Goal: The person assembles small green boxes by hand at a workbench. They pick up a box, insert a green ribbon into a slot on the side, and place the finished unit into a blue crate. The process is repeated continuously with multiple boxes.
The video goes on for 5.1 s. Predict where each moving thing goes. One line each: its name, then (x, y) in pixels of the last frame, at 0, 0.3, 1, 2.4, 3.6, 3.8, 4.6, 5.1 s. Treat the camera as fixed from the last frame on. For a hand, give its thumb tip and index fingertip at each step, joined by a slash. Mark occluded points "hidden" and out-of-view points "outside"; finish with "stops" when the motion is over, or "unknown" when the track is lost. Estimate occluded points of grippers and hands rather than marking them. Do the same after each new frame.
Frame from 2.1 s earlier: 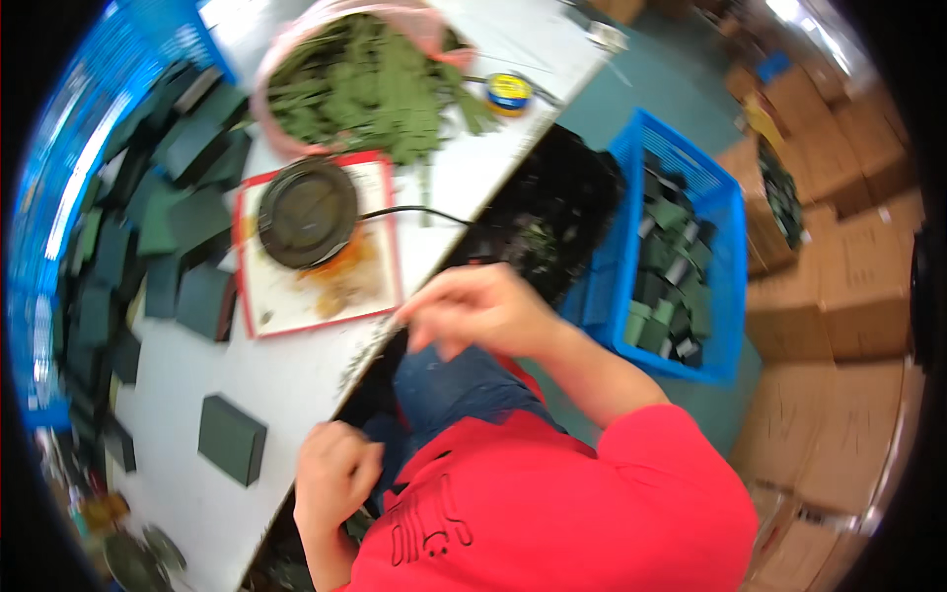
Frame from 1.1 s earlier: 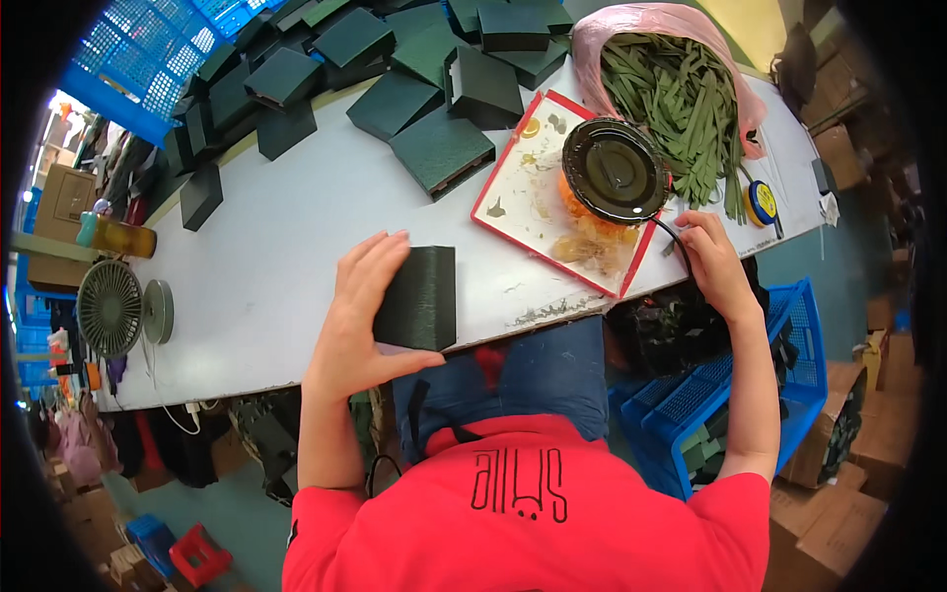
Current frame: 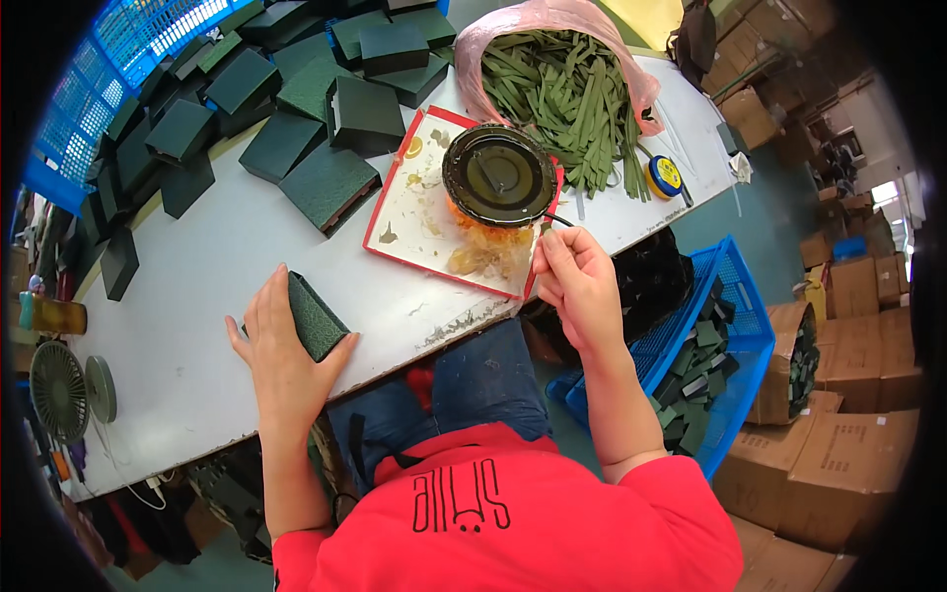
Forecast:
dark green box: (314, 317) (318, 317) (318, 320) (386, 373) (369, 358) (353, 343) (342, 367) (397, 368)
green ribbon: (534, 266) (530, 268) (530, 273) (428, 413) (415, 372) (404, 357) (495, 318) (494, 327)
left hand: (343, 342)/(280, 268) (342, 345)/(288, 268) (353, 349)/(290, 275) (413, 414)/(401, 313) (399, 401)/(370, 297) (403, 392)/(346, 280) (374, 417)/(325, 312) (419, 418)/(393, 314)
right hand: (550, 236)/(543, 243) (542, 223)/(538, 235) (544, 246)/(544, 259) (419, 393)/(435, 406) (475, 305)/(455, 307) (466, 380)/(458, 399) (555, 276)/(531, 263) (537, 228)/(519, 245)

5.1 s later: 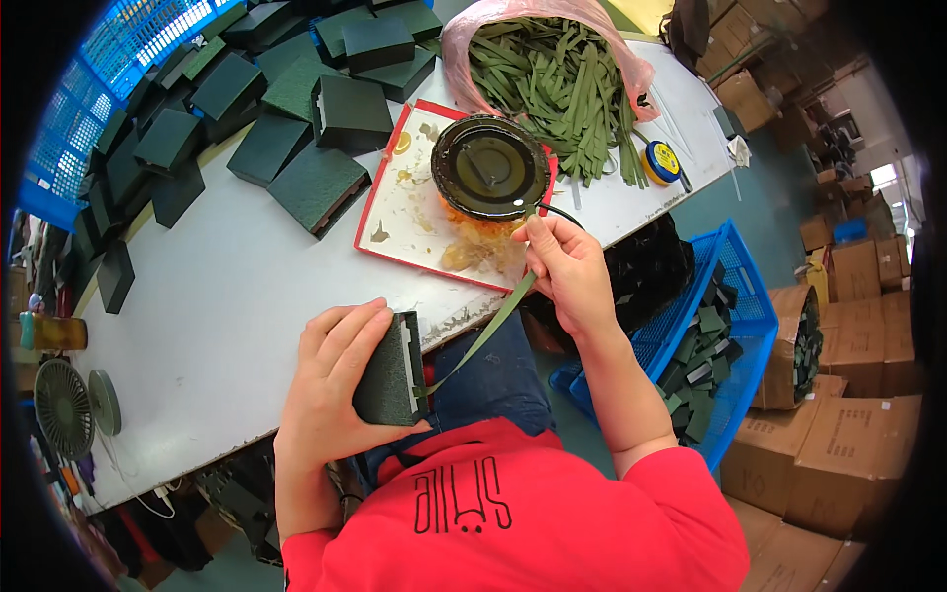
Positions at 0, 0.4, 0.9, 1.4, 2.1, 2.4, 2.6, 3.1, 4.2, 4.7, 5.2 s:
dark green box: (392, 370) (394, 368) (387, 376) (394, 390) (395, 386) (396, 387) (323, 334) (267, 343) (289, 340) (324, 337) (325, 341)
green ribbon: (491, 323) (489, 323) (493, 383) (480, 425) (465, 408) (454, 400) (414, 291) (229, 254) (286, 348) (322, 351) (323, 352)
green ribbon: hidden hidden hidden hidden hidden hidden hidden hidden (623, 173) (531, 247) (527, 256)
left hand: (419, 418)/(387, 315) (420, 414)/(390, 315) (418, 428)/(383, 310) (424, 444)/(399, 319) (417, 430)/(404, 323) (412, 430)/(401, 329) (348, 374)/(302, 283) (229, 335)/(226, 328) (312, 375)/(277, 301) (345, 375)/(318, 297) (347, 376)/(319, 299)
right hand: (532, 219)/(514, 238) (523, 213)/(513, 237) (488, 310)/(488, 327) (431, 353)/(447, 371) (445, 341)/(439, 357) (430, 350)/(433, 366) (526, 270)/(513, 266) (603, 161)/(595, 146) (623, 176)/(613, 170) (541, 240)/(533, 240) (532, 216)/(528, 225)

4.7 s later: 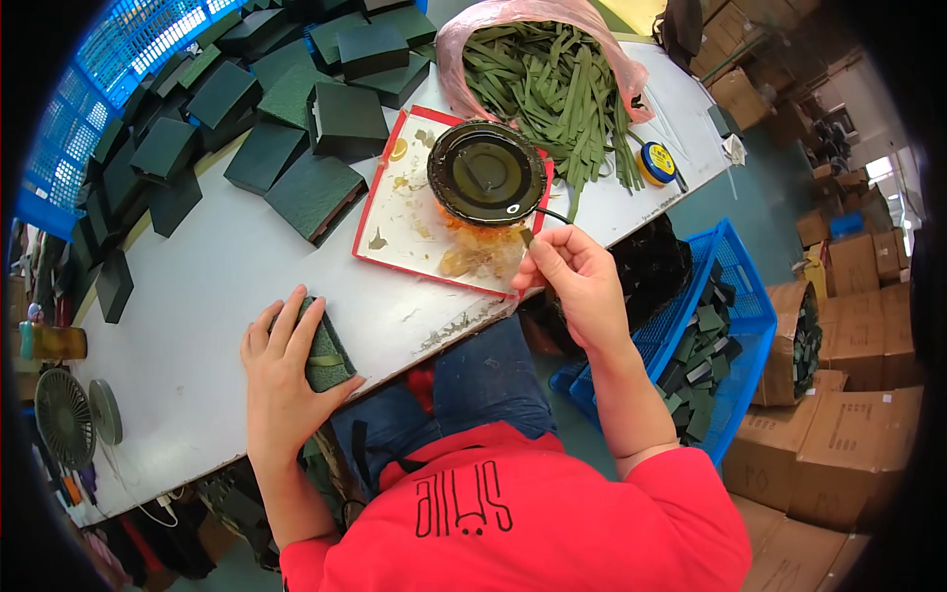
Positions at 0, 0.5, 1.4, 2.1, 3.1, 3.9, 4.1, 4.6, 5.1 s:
dark green box: (323, 346) (322, 350) (325, 351) (348, 377) (344, 375) (341, 378) (339, 378) (379, 371) (392, 368)
green ribbon: (321, 360) (321, 362) (322, 361) (330, 405) (332, 404) (330, 410) (328, 407) (367, 400) (380, 397)
green ribbon: (527, 252) (522, 261) (524, 269) (396, 382) (412, 373) (453, 344) (477, 327) (480, 324) (485, 323)
left hand: (345, 383)/(316, 306) (347, 384)/(317, 308) (349, 383)/(316, 304) (398, 416)/(363, 303) (391, 407)/(357, 310) (383, 424)/(326, 320) (374, 422)/(319, 323) (404, 416)/(375, 316) (421, 414)/(397, 321)
right hand: (536, 244)/(528, 244) (527, 221)/(523, 230) (527, 218)/(531, 229) (407, 393)/(424, 393) (450, 341)/(434, 334) (532, 288)/(505, 277) (549, 269)/(524, 259) (534, 227)/(522, 231) (527, 217)/(520, 233)

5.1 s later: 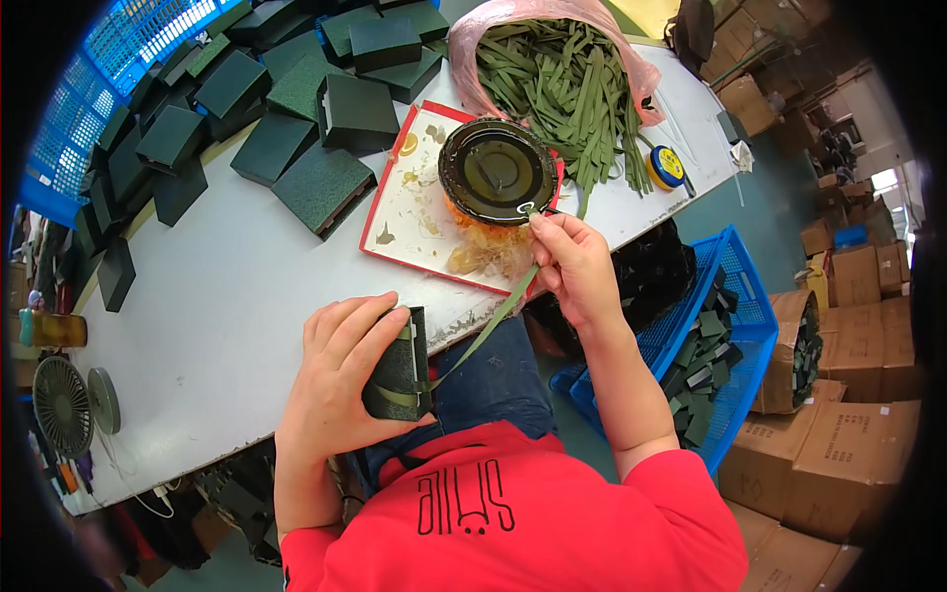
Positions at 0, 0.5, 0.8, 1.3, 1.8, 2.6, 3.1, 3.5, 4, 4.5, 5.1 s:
dark green box: (400, 364) (389, 374) (392, 389) (402, 392) (393, 384) (198, 381) (192, 395) stops
green ribbon: (388, 394) (365, 405) (363, 421) (384, 424) (372, 415) (206, 400) (161, 391) stops
green ribbon: (493, 321) (487, 377) (473, 416) (458, 405) (442, 382) (207, 296) stops
dark green box: (324, 188) (324, 188) (324, 188) (324, 188) (324, 188) (324, 188) (331, 190) (303, 284) (309, 288) (315, 299) (325, 312)
green ribbon: (584, 197) (584, 197) (584, 197) (584, 197) (584, 197) (586, 196) (599, 194) (587, 219) (523, 280) (529, 269) (528, 272)
left hand: (425, 411)/(404, 316) (426, 418)/(401, 312) (430, 437)/(409, 322) (422, 433)/(436, 344) (420, 426)/(404, 325) (220, 374)/(181, 333) (322, 254)/(323, 187) (317, 337)/(285, 248) (317, 339)/(284, 243) (326, 345)/(289, 253) (335, 356)/(300, 265)
right hand: (537, 217)/(530, 232) (490, 316)/(490, 321) (439, 348)/(451, 356) (433, 355)/(456, 369) (482, 297)/(465, 294) (588, 224)/(593, 217) (604, 211)/(603, 204) (582, 265)/(571, 249) (550, 293)/(542, 308) (578, 250)/(542, 248) (552, 241)/(537, 253)

